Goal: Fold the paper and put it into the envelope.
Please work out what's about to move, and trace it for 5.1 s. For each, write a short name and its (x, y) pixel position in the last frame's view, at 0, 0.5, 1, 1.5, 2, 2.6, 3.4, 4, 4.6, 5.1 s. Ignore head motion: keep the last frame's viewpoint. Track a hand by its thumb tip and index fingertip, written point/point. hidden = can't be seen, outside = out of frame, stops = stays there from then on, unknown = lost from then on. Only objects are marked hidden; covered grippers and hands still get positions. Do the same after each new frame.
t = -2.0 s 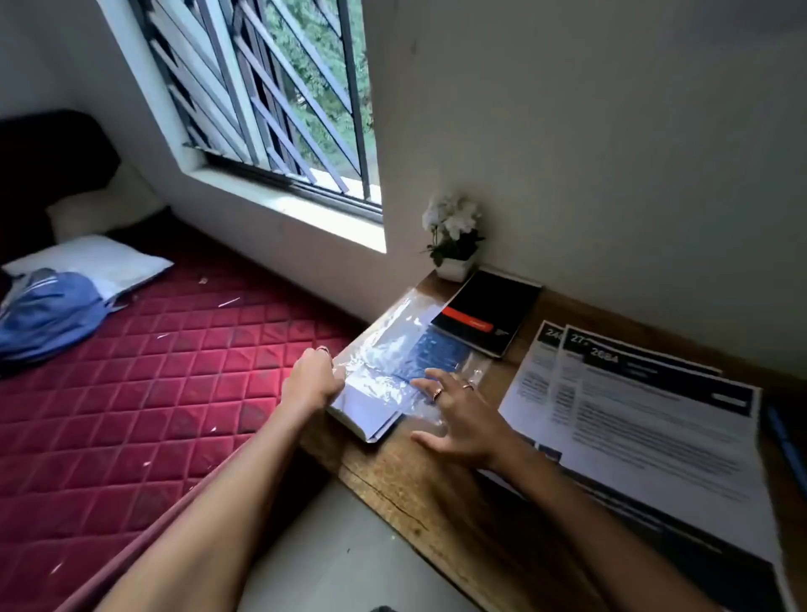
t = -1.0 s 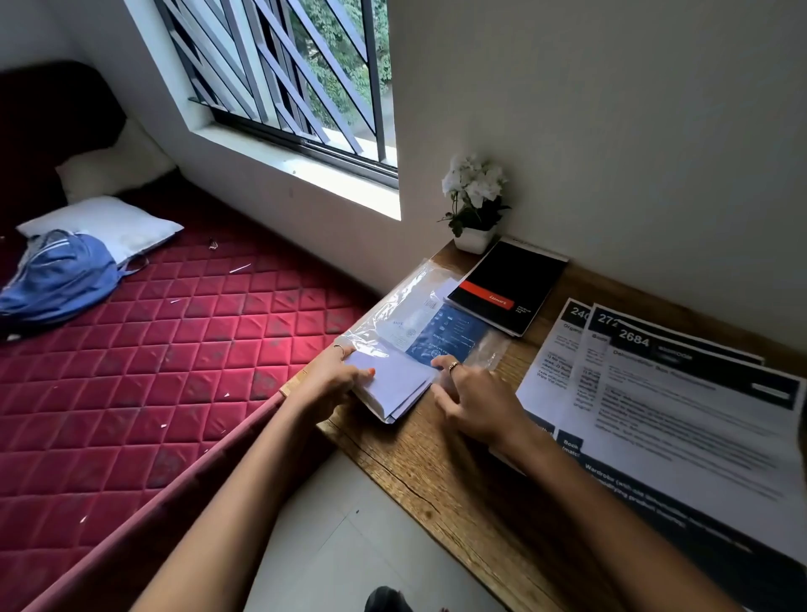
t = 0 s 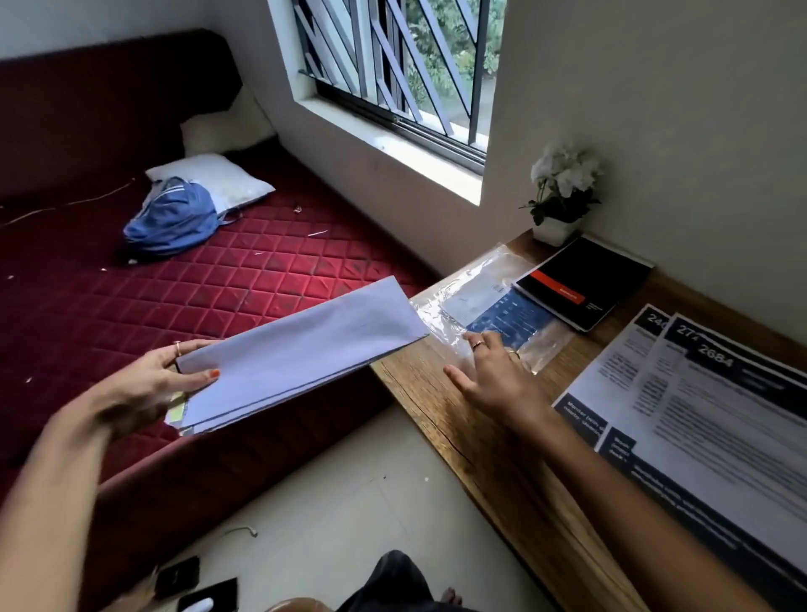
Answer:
stack of white envelopes: (303, 353) (467, 311) (558, 307) (552, 304) (525, 308) stops
printed paper sheet numbered 2684: (719, 461) (719, 461) (719, 461) (719, 461) (719, 461) (719, 461) (722, 479) (725, 463) (712, 481) (709, 474)
clear plastic bag: (492, 309) (468, 285) stops
left hand: (218, 381)/(234, 355) (410, 349)/(408, 318) (503, 325)/(502, 314) (495, 310)/(502, 312) (476, 297)/(468, 293) (648, 365)/(656, 326) (641, 414)/(687, 355) (704, 352)/(703, 333) (705, 421)/(735, 400) (700, 416)/(727, 387)
right hand: (443, 366)/(465, 331) (502, 344)/(501, 327) (550, 330)/(558, 323) (568, 330)/(567, 322) (560, 326)/(576, 324) (711, 358)/(704, 361) (783, 410)/(798, 381) (799, 417)/(788, 407) (740, 446)/(737, 434) (716, 413)/(750, 397)

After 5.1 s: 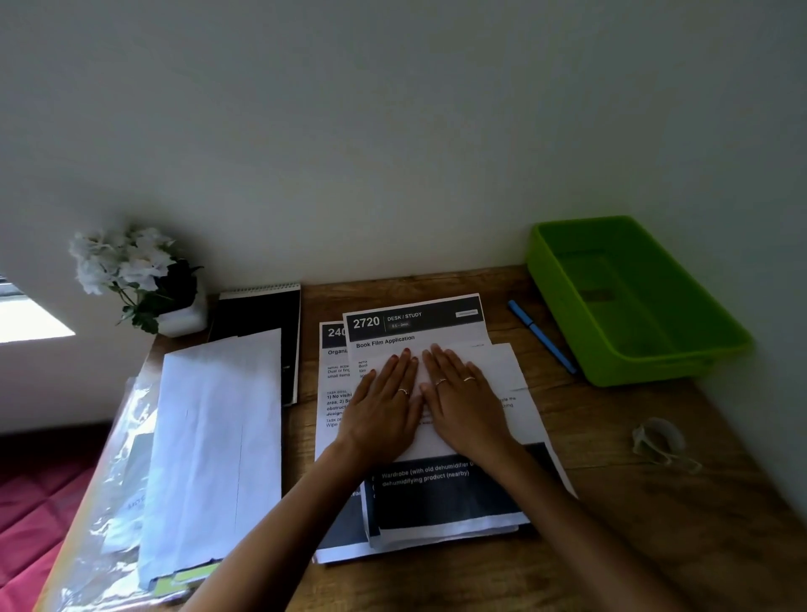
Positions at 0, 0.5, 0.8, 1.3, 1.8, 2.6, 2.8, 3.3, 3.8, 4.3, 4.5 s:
left hand: (419, 392)/(414, 352) (419, 388)/(403, 346) (420, 391)/(390, 341) (423, 392)/(394, 333) (407, 378)/(387, 345) (420, 428)/(425, 403) (431, 444)/(429, 390) (432, 425)/(431, 381) (429, 424)/(421, 377) (436, 424)/(426, 372) (440, 425)/(430, 361)
right hand: (424, 381)/(428, 344) (472, 372)/(487, 336) (477, 370)/(508, 333) (478, 395)/(479, 330) (477, 355)/(471, 332) (509, 400)/(481, 386) (512, 413)/(480, 389) (448, 414)/(451, 374) (480, 407)/(479, 365) (481, 395)/(506, 355) (479, 408)/(501, 350)

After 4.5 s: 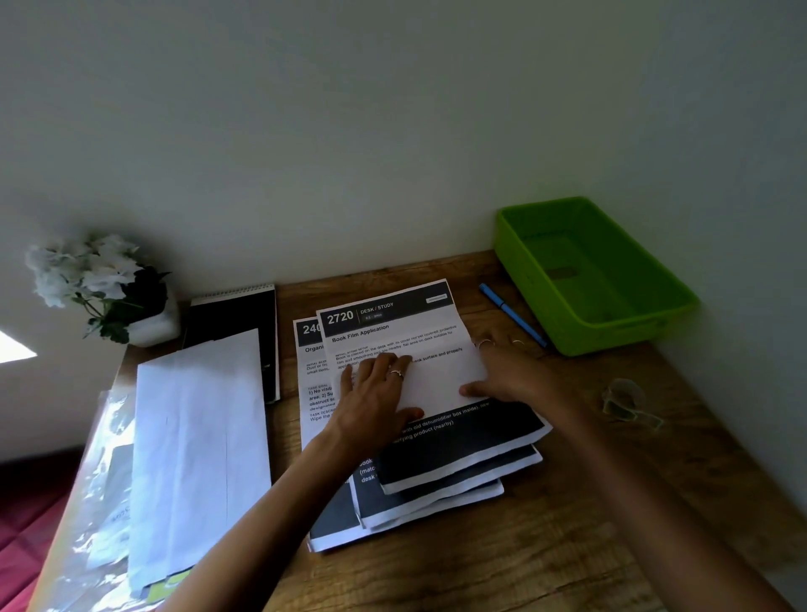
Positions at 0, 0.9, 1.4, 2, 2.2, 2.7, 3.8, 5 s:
white envelope: hidden hidden hidden hidden hidden hidden (195, 415) (236, 398)
printed paper sheet numbered 2684: (449, 410) (443, 431) (443, 456) (434, 455) (438, 455) (429, 463) (318, 424) (366, 412)
left hand: (422, 406)/(408, 347) (405, 417)/(404, 413) (411, 489)/(403, 452) (409, 471)/(407, 415) (411, 465)/(412, 409) (402, 458)/(409, 413) (223, 393)/(217, 365) (237, 423)/(203, 353)
right hand: (458, 386)/(475, 331) (480, 389)/(472, 389) (472, 474)/(470, 445) (441, 473)/(435, 420) (474, 458)/(473, 410) (496, 443)/(460, 395) (369, 416)/(354, 406) (410, 419)/(402, 410)

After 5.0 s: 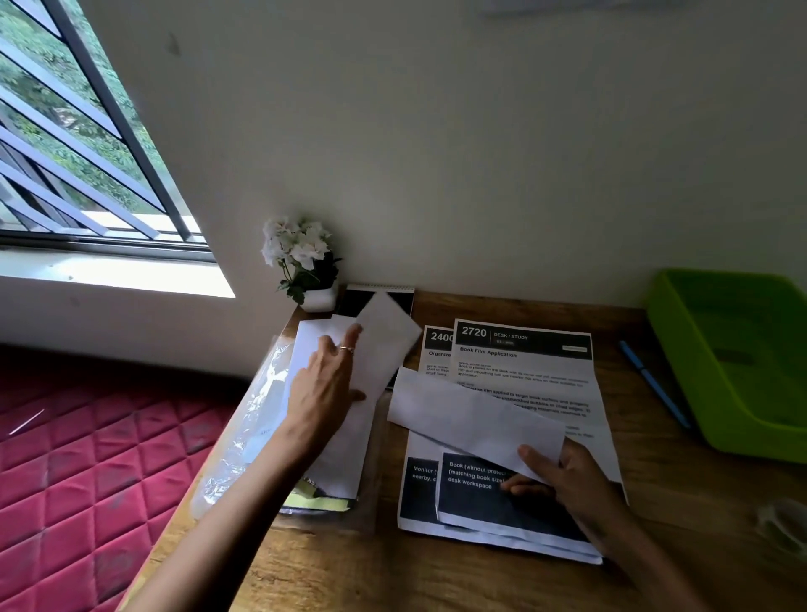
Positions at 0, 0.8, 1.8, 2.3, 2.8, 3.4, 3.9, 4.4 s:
white envelope: (369, 372) (438, 365) (441, 377) (451, 366) (454, 366) (466, 359) (468, 354) (456, 332)
printed paper sheet numbered 2684: (477, 424) (563, 395) (576, 475) (606, 501) (591, 500) (554, 461) (558, 452) (538, 446)
left hand: (364, 394)/(357, 327) (451, 365)/(409, 321) (475, 462)/(447, 378) (496, 438)/(460, 390) (495, 437)/(463, 391) (465, 385)/(443, 356) (459, 351)/(502, 375) (471, 325)/(502, 336)
right hand: (518, 447)/(512, 435) (593, 434)/(594, 416) (613, 519)/(614, 503) (658, 547)/(654, 533) (642, 541)/(639, 529) (559, 492)/(555, 474) (568, 494)/(556, 472) (536, 467)/(531, 452)

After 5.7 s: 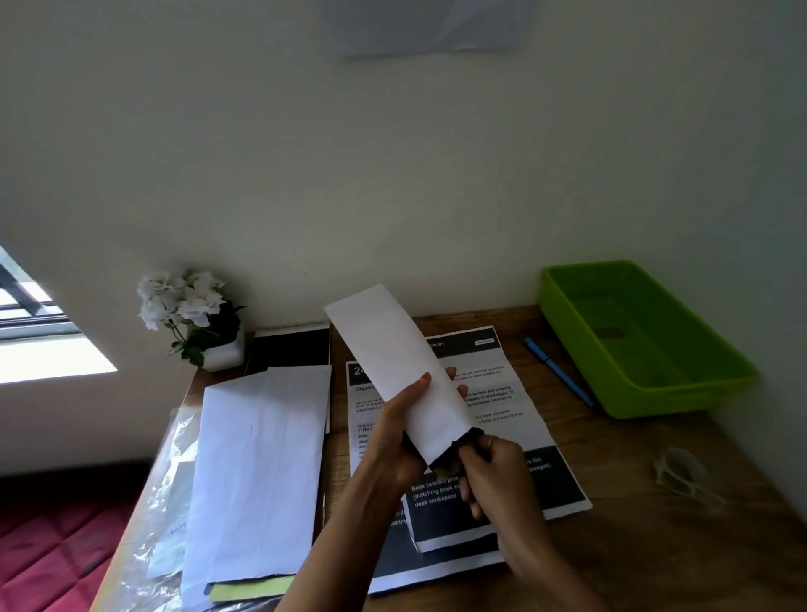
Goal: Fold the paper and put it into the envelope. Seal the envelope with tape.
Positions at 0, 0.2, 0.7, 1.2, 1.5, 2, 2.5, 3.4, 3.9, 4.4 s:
white envelope: (400, 372) (391, 383) (397, 387) (422, 397) (434, 371) (482, 322) (468, 357) (472, 413) stops
left hand: (436, 382)/(456, 378) (427, 394)/(443, 385) (426, 432)/(432, 404) (405, 368)/(403, 370) (386, 398)/(400, 355) (436, 327)/(433, 314) (439, 323)/(410, 301) (504, 472)/(472, 405) (498, 472)/(472, 403) (496, 472)/(468, 405)
right hand: (455, 439)/(450, 466) (473, 452)/(476, 457) (451, 460)/(446, 450) (470, 420)/(468, 417) (489, 409)/(485, 389) (559, 272)/(547, 283) (500, 412)/(496, 412) (594, 478)/(586, 463) (702, 499)/(686, 453) (700, 493)/(655, 462)

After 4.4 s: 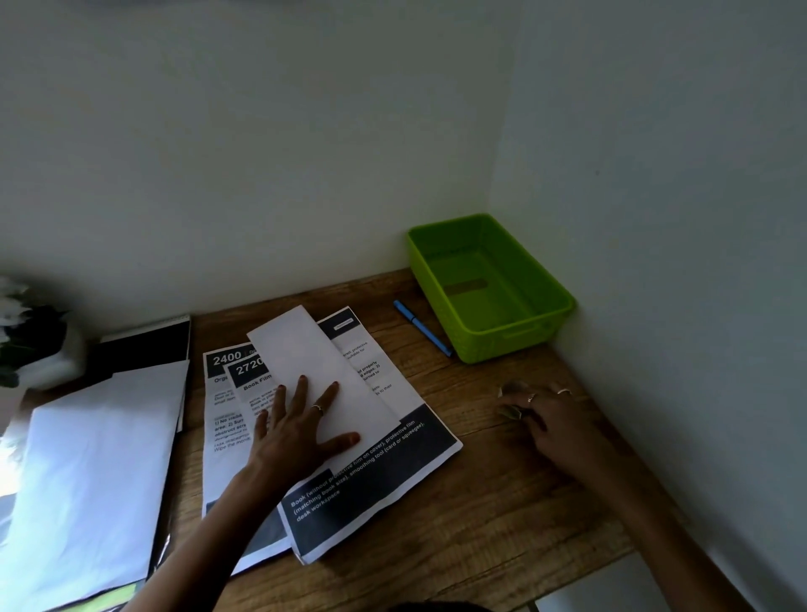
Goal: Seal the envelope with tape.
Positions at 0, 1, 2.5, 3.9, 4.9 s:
small clear tape dispenser: (517, 403) (492, 387) (446, 383) (467, 388) (472, 390)
left hand: (354, 435)/(329, 376) (358, 434)/(332, 373) (442, 373)/(452, 386) (449, 367)/(456, 385) (469, 390)/(477, 381)
right hand: (530, 416)/(495, 397) (489, 393)/(482, 373) (455, 403)/(447, 383) (475, 388)/(475, 379) (481, 373)/(480, 367)

